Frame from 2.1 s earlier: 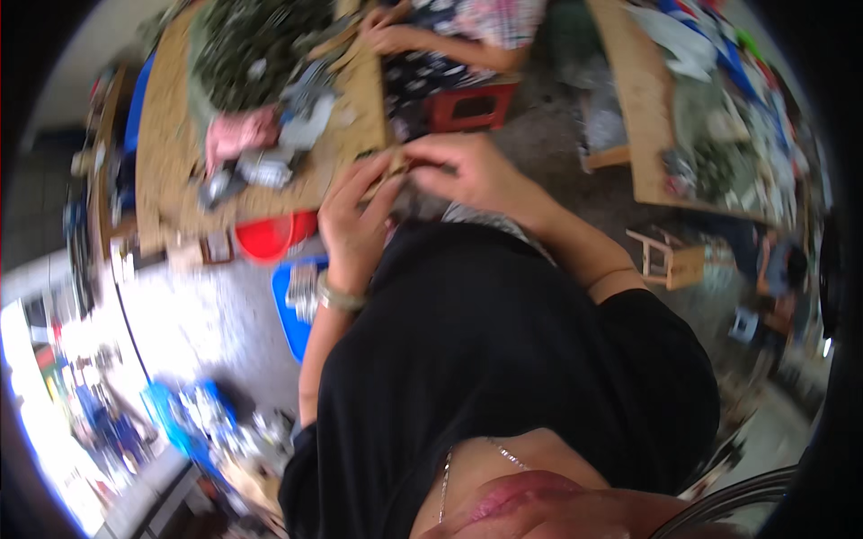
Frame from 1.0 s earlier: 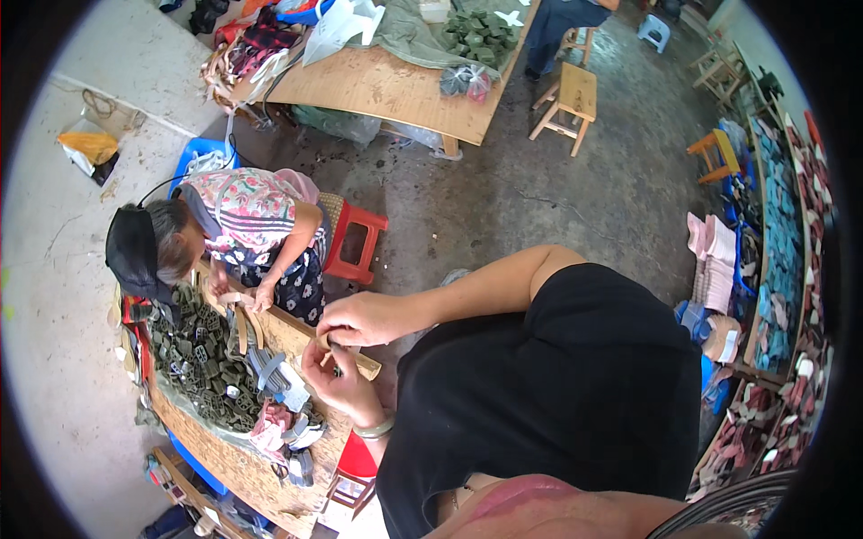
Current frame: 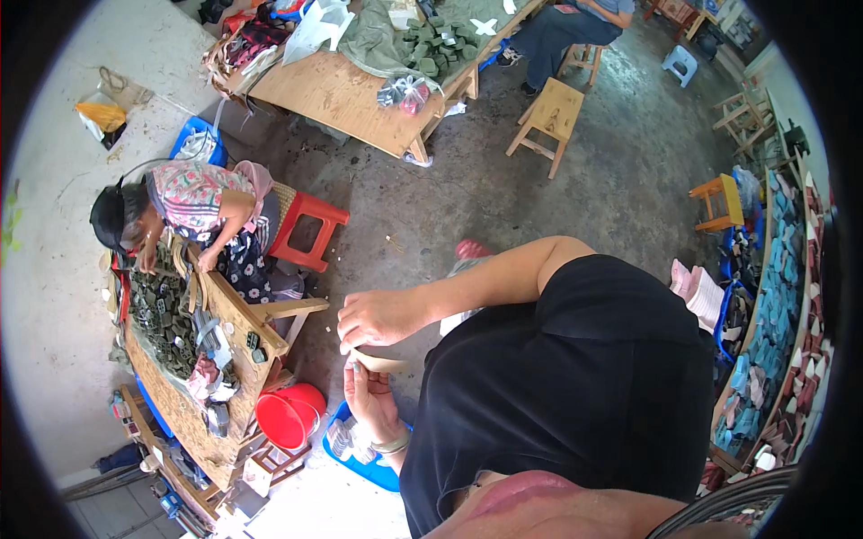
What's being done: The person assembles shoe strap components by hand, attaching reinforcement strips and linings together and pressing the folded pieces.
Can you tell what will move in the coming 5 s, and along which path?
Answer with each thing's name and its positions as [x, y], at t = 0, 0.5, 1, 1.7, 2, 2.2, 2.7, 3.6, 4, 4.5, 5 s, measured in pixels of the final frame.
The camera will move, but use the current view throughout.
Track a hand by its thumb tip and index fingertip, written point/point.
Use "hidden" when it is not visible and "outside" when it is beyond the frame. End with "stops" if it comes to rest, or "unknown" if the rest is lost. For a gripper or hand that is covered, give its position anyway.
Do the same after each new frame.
tan shoe strap piece: [375, 361] [447, 122] [483, 57] [448, 28] [422, 66] [411, 112] [383, 277] [401, 382] [389, 359] [384, 354] [385, 350]
left hand: [355, 367]/[355, 353] [446, 128]/[440, 122] [485, 61]/[483, 60] [449, 28]/[449, 28] [420, 69]/[420, 69] [411, 115]/[407, 113] [384, 284]/[378, 275] [413, 379]/[403, 379] [400, 357]/[390, 357] [396, 350]/[386, 351] [396, 350]/[385, 348]
right hand: [360, 351]/[352, 353] [458, 111]/[448, 119] [498, 54]/[488, 58] [461, 28]/[454, 33] [434, 57]/[427, 66] [419, 100]/[413, 113] [386, 258]/[385, 269] [403, 359]/[407, 364] [395, 336]/[399, 342] stops

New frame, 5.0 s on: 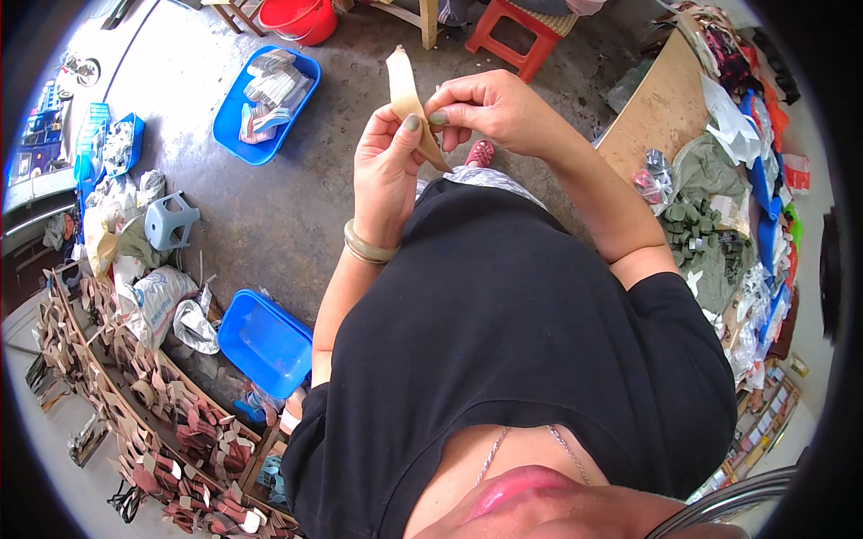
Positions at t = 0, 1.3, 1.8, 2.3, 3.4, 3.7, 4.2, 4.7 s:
tan shoe strap piece: [411, 108] [399, 109] [393, 111] [386, 109] [424, 116] [443, 90] [476, 51] [525, 9]
left hand: [411, 121]/[411, 108] [399, 122]/[399, 109] [395, 121]/[397, 109] [388, 122]/[388, 109] [410, 117]/[425, 103] [429, 95]/[433, 92] [459, 56]/[468, 56] [507, 19]/[516, 16]
right hand: [438, 116]/[426, 120] [429, 117]/[420, 122] [421, 118]/[410, 122] [416, 117]/[408, 122] [433, 111]/[424, 117] [451, 90]/[444, 95] [488, 51]/[481, 52] [535, 10]/[528, 12]

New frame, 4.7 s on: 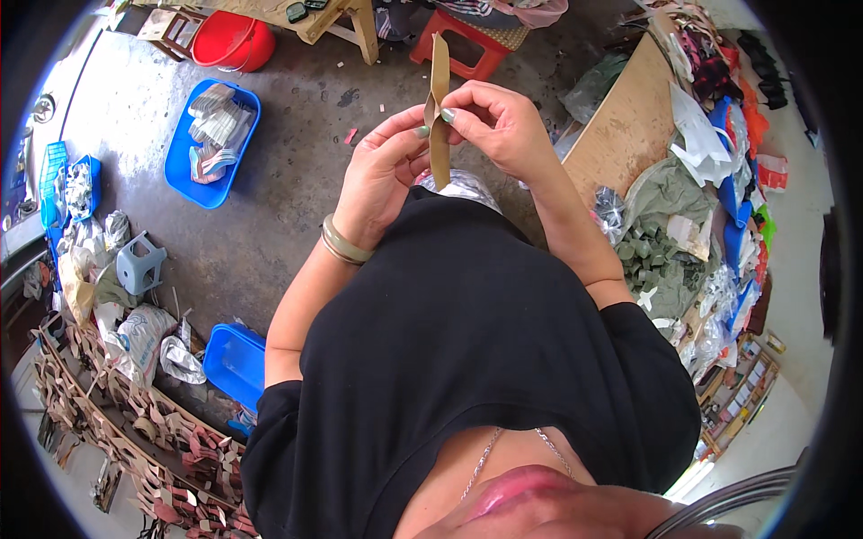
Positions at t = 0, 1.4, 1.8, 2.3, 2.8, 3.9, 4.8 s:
tan shoe strap piece: [440, 108] outside outside outside outside outside [361, 12]
taupe strap lining piece: hidden [319, 22] [313, 24] outside outside hidden hidden
left hand: [415, 130]/[431, 112] [319, 10]/outside [310, 12]/outside [266, 11]/[280, 6] outside outside [322, 9]/[330, 11]
right hand: [451, 114]/[442, 113] [326, 8]/outside [328, 16]/[332, 4] outside outside outside outside/[367, 2]

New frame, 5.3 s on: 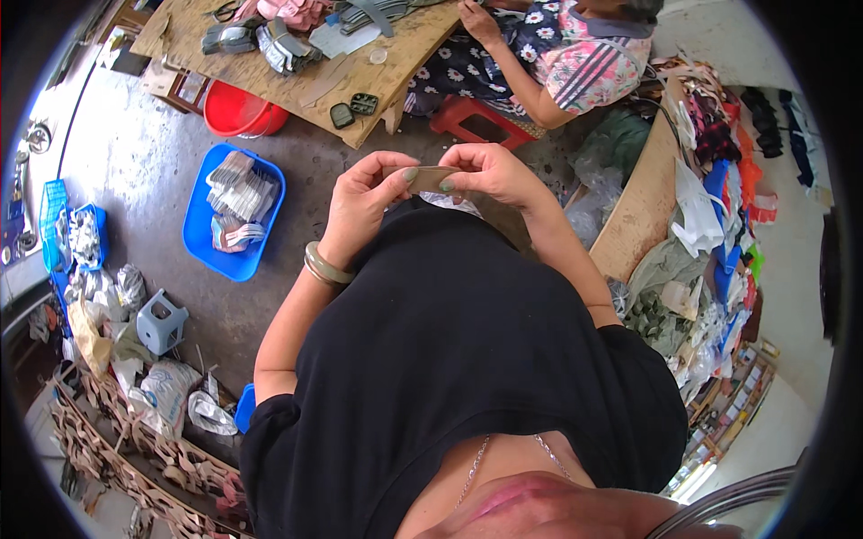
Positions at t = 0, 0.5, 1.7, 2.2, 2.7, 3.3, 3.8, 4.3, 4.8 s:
tan shoe strap piece: [429, 178] [427, 171] [379, 165] [370, 163] [324, 134] [401, 138] [368, 144] [346, 149] [334, 158]
left hand: [410, 175]/[415, 166] [407, 169]/[416, 142] [367, 144]/[399, 145] [342, 138]/[374, 140] [340, 134]/[359, 126] [361, 171]/[374, 163] [311, 176]/[327, 176] [285, 176]/[315, 177] [281, 184]/[301, 178]
right hand: [446, 183]/[438, 178] [429, 190]/[419, 195] [402, 193]/[391, 203] [410, 192]/[400, 199] [429, 175]/[422, 168] [427, 91]/[421, 86] [407, 93]/[402, 90] [380, 99]/[377, 95] [367, 109]/[363, 104]

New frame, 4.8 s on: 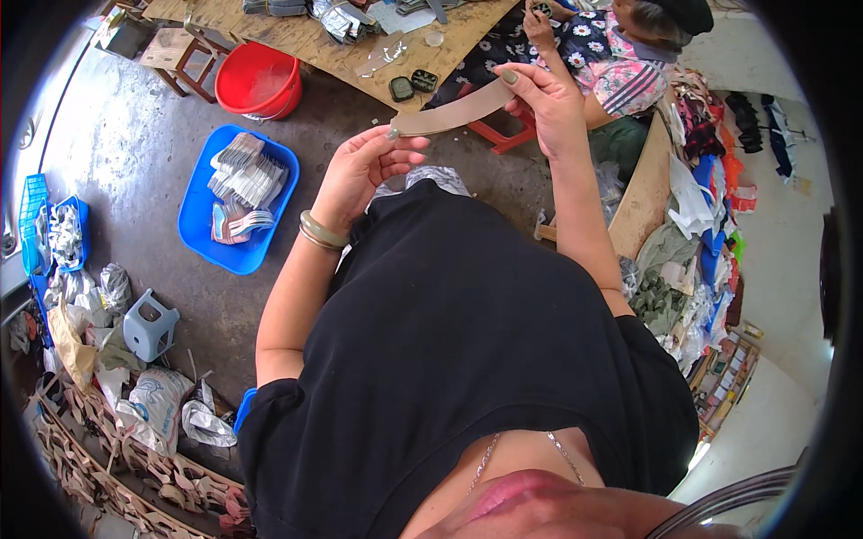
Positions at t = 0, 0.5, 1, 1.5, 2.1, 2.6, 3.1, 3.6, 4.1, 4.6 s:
tan shoe strap piece: [454, 113] [459, 109] [451, 85] [432, 51] [368, 68] [375, 54] stops
grey strap with tan backing: [438, 9] [438, 9] [438, 9] [438, 9] [438, 9] [438, 9] outside outside [493, 39] [492, 50]
left hand: [386, 132]/[408, 130] [391, 137]/[410, 134] [386, 115]/[410, 115] [355, 134]/[368, 130] [347, 145]/[356, 143] [355, 144]/[365, 142] [358, 156]/[364, 155] [390, 71]/[379, 56] [451, 83]/[444, 64] [444, 96]/[439, 73]
right hand: [510, 74]/[498, 69] [512, 86]/[499, 67] [499, 62]/[483, 46] [443, 50]/[430, 42] [376, 61]/[365, 59] [400, 35]/[395, 30] [427, 18]/[437, 10] [409, 48]/[401, 32] [456, 107]/[441, 87] [451, 120]/[438, 95]

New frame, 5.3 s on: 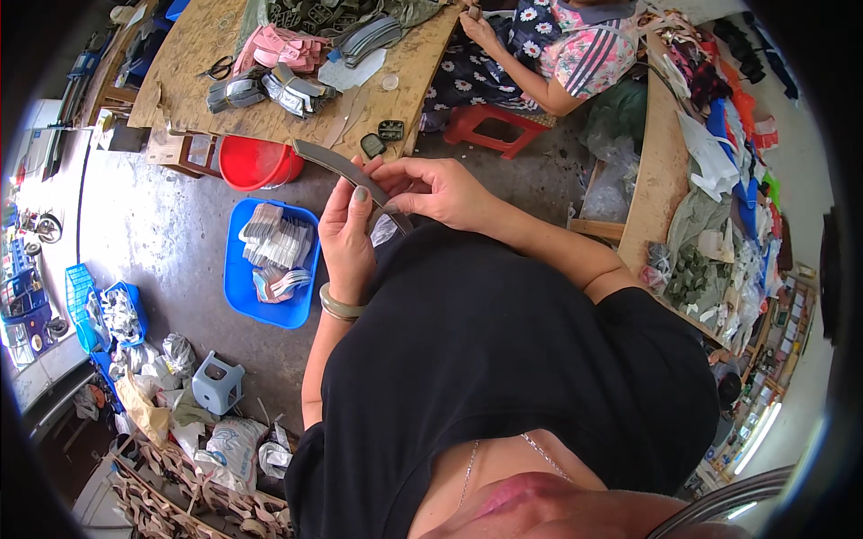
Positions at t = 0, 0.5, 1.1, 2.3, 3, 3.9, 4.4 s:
grey strap with tan backing: [351, 172] [351, 185] [340, 191] [320, 167] [327, 166] [332, 178] [332, 182]
black reinforcement strip: hidden hidden hidden hidden [369, 193] [344, 153] [365, 163]
left hand: [361, 191]/[358, 161] [367, 203]/[359, 171] [360, 203]/[352, 173] [352, 170]/[360, 146] [345, 170]/[349, 157] [336, 181]/[351, 164] [341, 175]/[364, 178]
right hand: [392, 207]/[374, 180] [384, 220]/[374, 192] [376, 219]/[367, 196] [374, 181]/[368, 166] [376, 170]/[365, 165] [373, 178]/[359, 171] [356, 142]/[348, 142]

